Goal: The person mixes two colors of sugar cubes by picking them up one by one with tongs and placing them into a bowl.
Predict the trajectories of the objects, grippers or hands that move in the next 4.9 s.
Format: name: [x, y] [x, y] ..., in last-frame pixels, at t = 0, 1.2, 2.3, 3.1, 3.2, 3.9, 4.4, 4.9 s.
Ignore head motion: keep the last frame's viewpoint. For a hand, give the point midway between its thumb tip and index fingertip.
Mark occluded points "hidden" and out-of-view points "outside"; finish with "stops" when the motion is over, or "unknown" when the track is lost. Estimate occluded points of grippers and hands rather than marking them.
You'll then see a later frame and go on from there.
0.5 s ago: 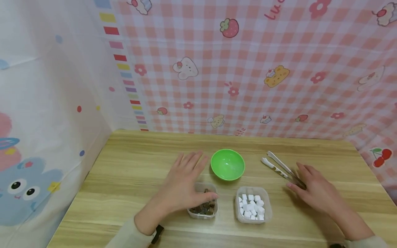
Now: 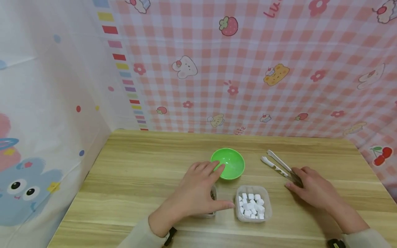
white-tipped tongs: [284, 170] [289, 171] [296, 163] [300, 165] [299, 166] [294, 182] [284, 195] [276, 200]
left hand: [226, 181] [243, 200] stops
right hand: [283, 174] [293, 176] [296, 167] [299, 167] [298, 168] [293, 183] [284, 193] [275, 198]

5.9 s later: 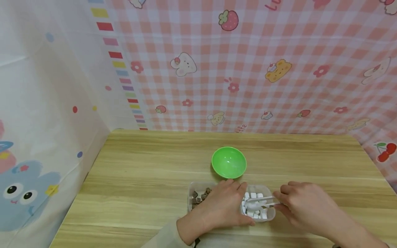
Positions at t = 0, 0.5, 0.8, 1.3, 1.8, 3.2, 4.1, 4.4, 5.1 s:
white-tipped tongs: [271, 202] [276, 197] [282, 190] [276, 173] [263, 166] [284, 175] [278, 193] [275, 196] [271, 200]
white sugar cube: [249, 205] [248, 199] [250, 190] [244, 169] [235, 163] [226, 168] stops
right hand: [274, 201] [277, 195] [283, 189] [278, 173] [263, 165] [283, 173] [277, 189] [271, 192] [274, 198]

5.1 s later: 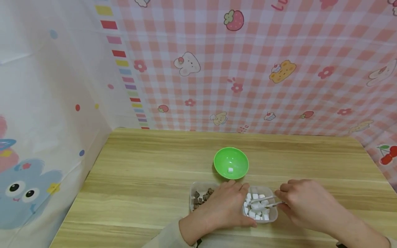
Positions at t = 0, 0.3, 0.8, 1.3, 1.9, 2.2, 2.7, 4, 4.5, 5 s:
white-tipped tongs: [274, 201] [275, 201] [282, 194] [284, 179] [269, 167] [266, 168] [276, 168] [285, 192] [281, 196] [274, 202]
white sugar cube: hidden [254, 205] [255, 197] [253, 178] [240, 164] [238, 167] [229, 163] stops
right hand: [277, 199] [277, 198] [283, 192] [286, 179] [268, 166] [263, 166] [273, 167] [284, 189] [280, 195] [273, 200]

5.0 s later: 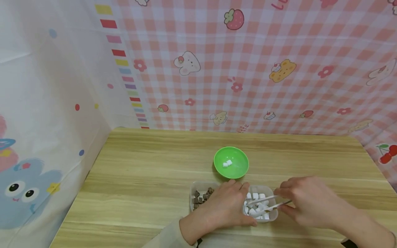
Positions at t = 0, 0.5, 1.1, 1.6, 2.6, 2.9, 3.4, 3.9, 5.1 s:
white-tipped tongs: [274, 201] [273, 203] [281, 196] [278, 172] [275, 167] [282, 170] [289, 182] [284, 191] [271, 202]
white sugar cube: hidden hidden [257, 202] [249, 170] [232, 165] stops
right hand: [274, 199] [276, 204] [278, 194] [278, 172] [273, 167] [280, 170] [287, 180] [281, 187] [282, 194]

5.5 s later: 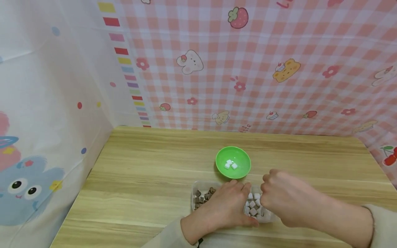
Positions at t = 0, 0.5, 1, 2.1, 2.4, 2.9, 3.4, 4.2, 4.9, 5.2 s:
white-tipped tongs: [265, 209] [268, 205] [269, 208] [283, 181] [272, 168] [264, 164] [274, 160] [292, 181] [281, 199] [276, 202]
white sugar cube: hidden hidden hidden [254, 184] [244, 166] [232, 169] stops
right hand: [277, 199] [281, 195] [281, 197] [284, 178] [272, 167] [261, 163] [273, 162] [292, 179] [283, 195] [284, 201]

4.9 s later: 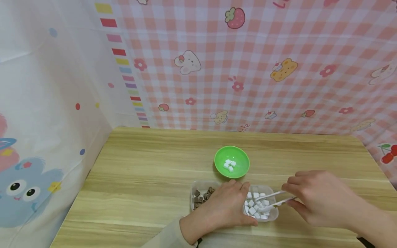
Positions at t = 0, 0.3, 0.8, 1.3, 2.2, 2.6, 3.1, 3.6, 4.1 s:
white-tipped tongs: [279, 198] [275, 201] [272, 204] [274, 204] [270, 206] [267, 208] [268, 208] [267, 208] [272, 208]
right hand: [281, 194] [282, 200] [278, 202] [280, 202] [283, 204] [284, 211] [284, 212] [284, 209] [282, 207]

